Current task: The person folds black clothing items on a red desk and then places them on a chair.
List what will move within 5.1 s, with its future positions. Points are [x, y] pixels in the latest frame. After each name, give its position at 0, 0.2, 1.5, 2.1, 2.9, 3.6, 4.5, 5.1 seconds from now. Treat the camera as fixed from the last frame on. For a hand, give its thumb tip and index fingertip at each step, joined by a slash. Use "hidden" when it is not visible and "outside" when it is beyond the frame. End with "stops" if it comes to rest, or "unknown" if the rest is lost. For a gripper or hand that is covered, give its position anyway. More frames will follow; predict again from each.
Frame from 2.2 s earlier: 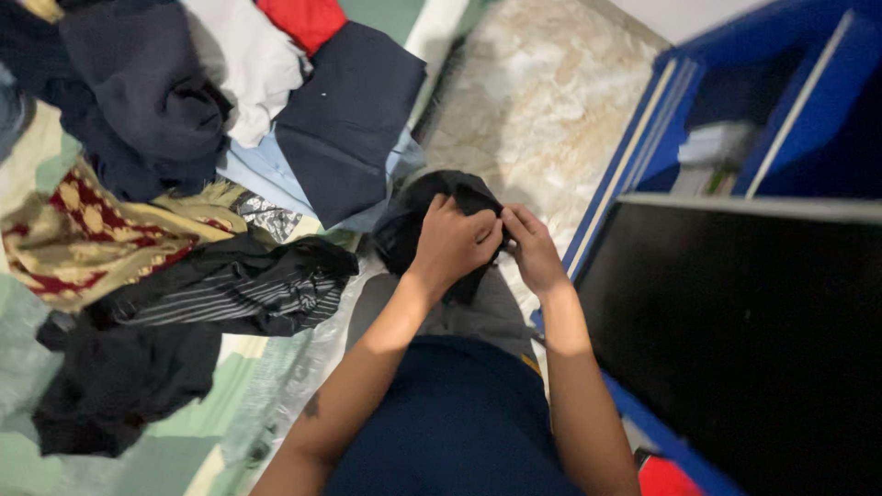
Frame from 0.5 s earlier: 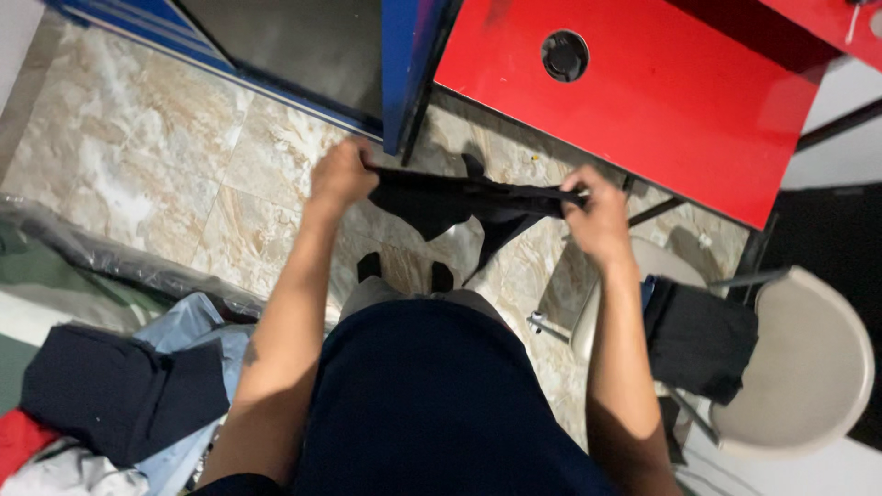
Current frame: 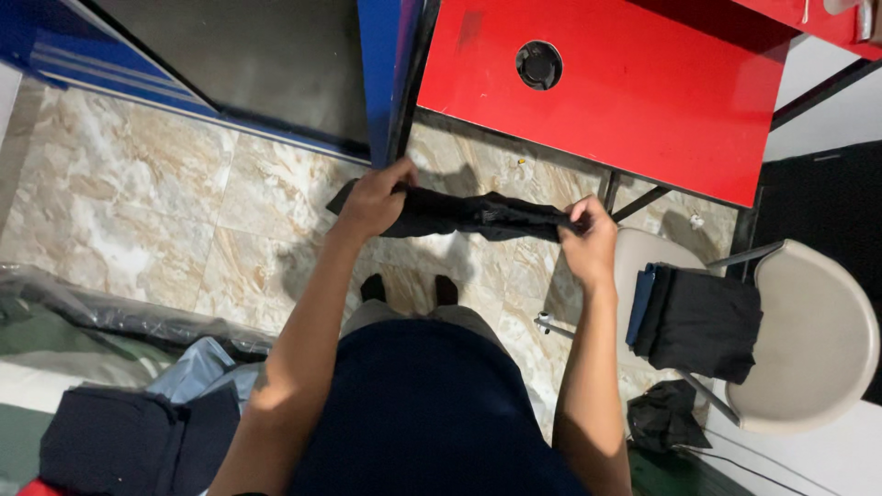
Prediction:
black trousers: [475, 216] [466, 193] [741, 227] [706, 68] [624, 131] [594, 65] [592, 64] [573, 81]
left hand: [394, 193]/[405, 171] [354, 145]/[366, 125] [754, 225]/[729, 203] [681, 14]/[660, 18] [608, 66]/[590, 52] outside [552, 33]/[543, 2] [650, 85]/[654, 64]
right hand: [568, 226]/[582, 221] [604, 219]/[617, 218] [802, 248]/[783, 237] [793, 46]/[787, 40] [698, 188]/[714, 200] [699, 58]/[702, 52] [705, 97]/[719, 81] [726, 107]/[721, 111]

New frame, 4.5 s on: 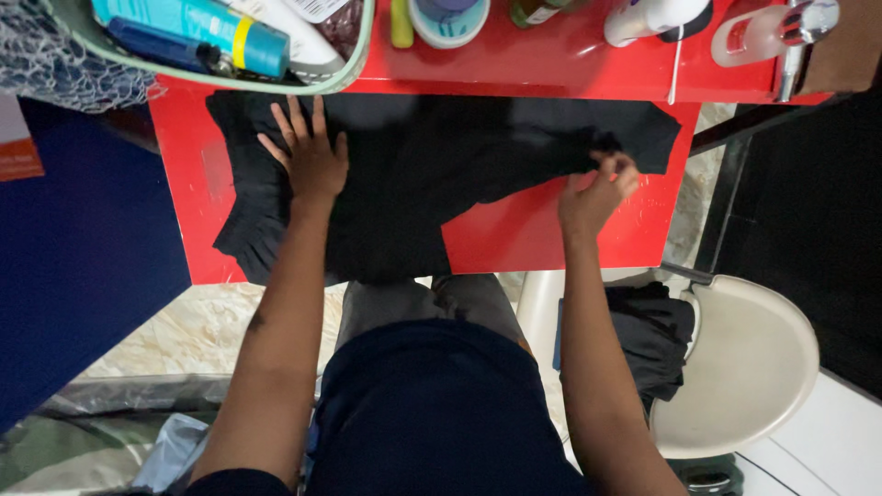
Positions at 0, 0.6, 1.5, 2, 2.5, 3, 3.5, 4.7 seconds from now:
black trousers: [407, 172] [403, 174] [443, 173] [441, 162] [390, 177] [409, 173] [397, 191] [395, 175]
left hand: [345, 134]/[316, 95] [504, 164]/[506, 129] [343, 205]/[319, 186] [293, 197]/[248, 187] [290, 212]/[251, 186] [335, 234]/[324, 202] [327, 217]/[319, 183] [385, 171]/[373, 135]
right hand: [577, 177]/[592, 157] [637, 138]/[633, 139] [600, 137]/[629, 96] [434, 248]/[437, 215] [435, 253]/[450, 233] [429, 281]/[441, 263] [421, 347]/[434, 319] [536, 200]/[550, 171]

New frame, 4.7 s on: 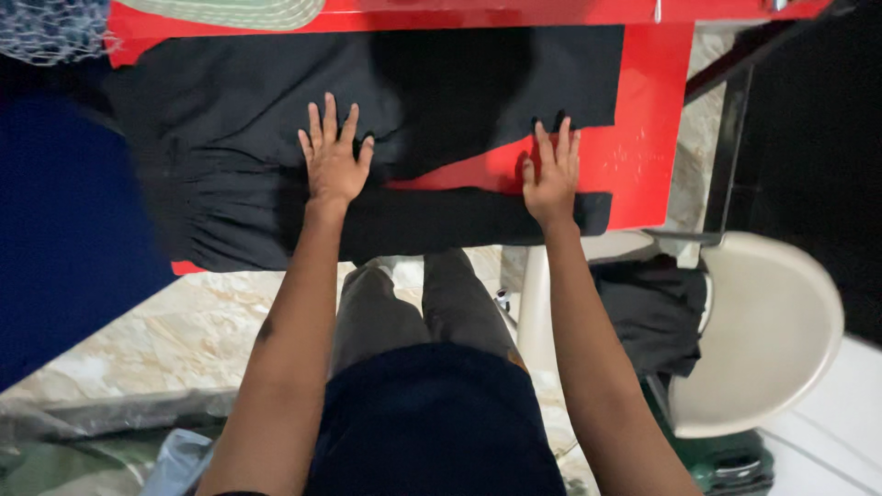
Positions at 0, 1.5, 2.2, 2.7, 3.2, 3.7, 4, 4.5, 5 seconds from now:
black trousers: [379, 145] [400, 147] [427, 167] [425, 157] [430, 181] [415, 213] [408, 227] [405, 126] [411, 129]
left hand: [369, 142]/[353, 104] [340, 183]/[314, 150] [333, 239]/[299, 241] [351, 245]/[334, 251] [308, 251]/[310, 256] [261, 302]/[266, 299] [201, 287]/[216, 288] [194, 149]/[206, 155] [228, 214]/[220, 213]
right hand: [527, 161]/[539, 128] [570, 241]/[585, 235] [609, 208]/[652, 184] [628, 223]/[627, 224] [649, 252]/[649, 244] [690, 300]/[686, 289] [719, 249]/[714, 235] [650, 32]/[663, 10] [606, 109]/[614, 107]

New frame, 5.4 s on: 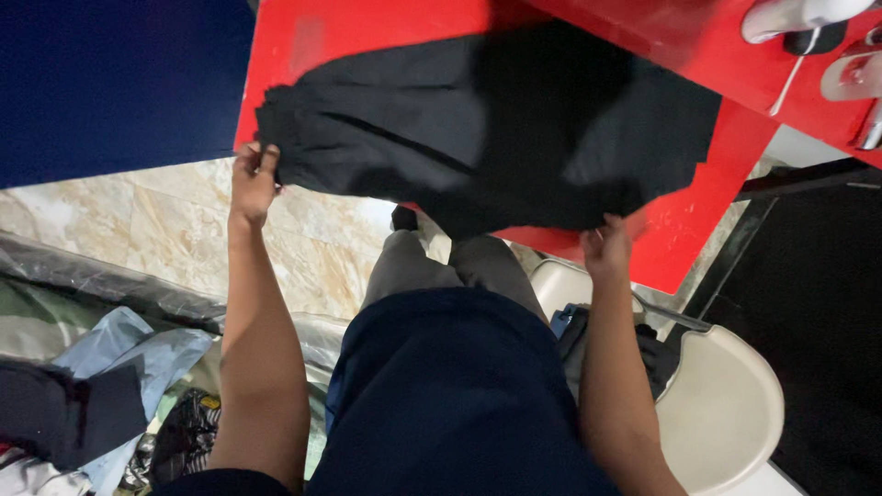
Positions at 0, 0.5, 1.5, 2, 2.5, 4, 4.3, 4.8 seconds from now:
black trousers: [482, 135] [491, 166] [461, 152] [475, 147] [484, 151] [489, 154] [505, 150] [521, 156]
left hand: [274, 148]/[269, 147] [296, 159]/[286, 152] [284, 161]/[281, 175] [319, 140]/[298, 107] [329, 129]/[305, 97] [620, 134]/[612, 117] [641, 145]/[651, 119] [684, 220]/[693, 165]
right hand: [609, 212]/[605, 215] [416, 166]/[415, 137] [290, 122]/[291, 103] [323, 125]/[337, 100] [553, 174]/[556, 153] [708, 122]/[714, 106] [684, 195]/[697, 174] [714, 188]/[686, 177]

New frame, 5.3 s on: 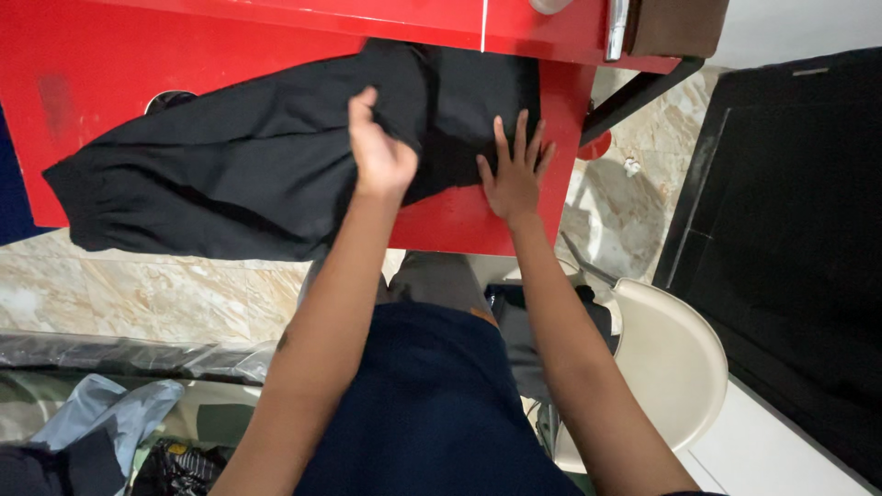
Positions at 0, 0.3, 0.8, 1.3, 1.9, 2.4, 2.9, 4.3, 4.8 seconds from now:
black trousers: [303, 158] [307, 158] [298, 162] [312, 169] [302, 156] [301, 155] [294, 155] [311, 178] [314, 176]
left hand: [372, 91]/[390, 78] [426, 99]/[438, 95] [367, 133]/[371, 107] [301, 153]/[282, 140] [231, 84]/[221, 81] [240, 78]/[230, 71] [298, 80]/[283, 48] [535, 114]/[532, 105] [371, 128]/[367, 105]
right hand: [478, 156]/[498, 118] [504, 153]/[508, 133] [533, 107]/[535, 100] [531, 112]/[555, 95] [530, 96]/[554, 80] [530, 85]/[551, 72] [527, 69]/[536, 66] [537, 152]/[543, 148] [538, 149]/[546, 148]

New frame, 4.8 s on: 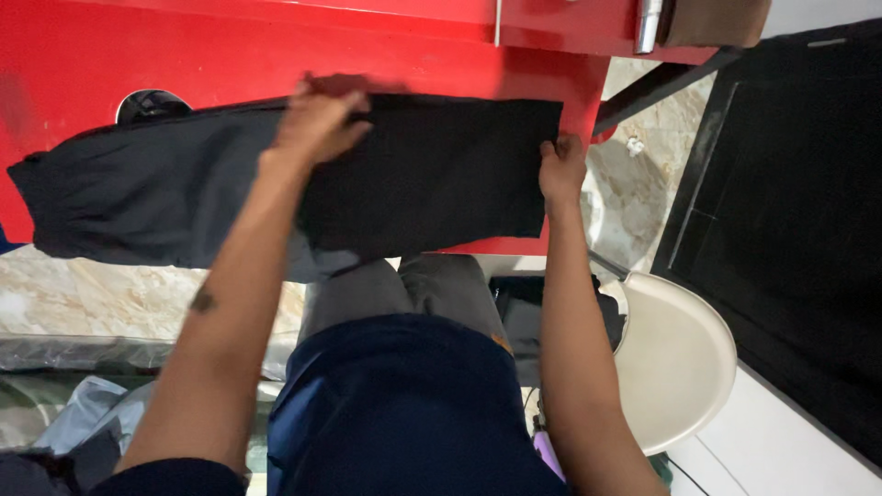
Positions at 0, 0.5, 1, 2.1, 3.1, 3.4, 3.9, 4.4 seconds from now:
black trousers: [310, 182] [296, 176] [307, 178] [304, 180] [293, 170] [291, 176] [271, 175] [279, 172]
left hand: [369, 128]/[364, 104] [330, 92]/[317, 78] [380, 108]/[374, 90] [135, 225]/[109, 231] [259, 248]/[263, 257] [242, 260]/[260, 254] [232, 233]/[223, 202] [247, 244]/[258, 223]
right hand: [547, 145]/[555, 143] [554, 144]/[562, 136] [553, 125]/[564, 134] [406, 228]/[414, 191] [328, 259]/[337, 252] [331, 250]/[333, 250] [298, 255]/[293, 217] [320, 263]/[305, 234]

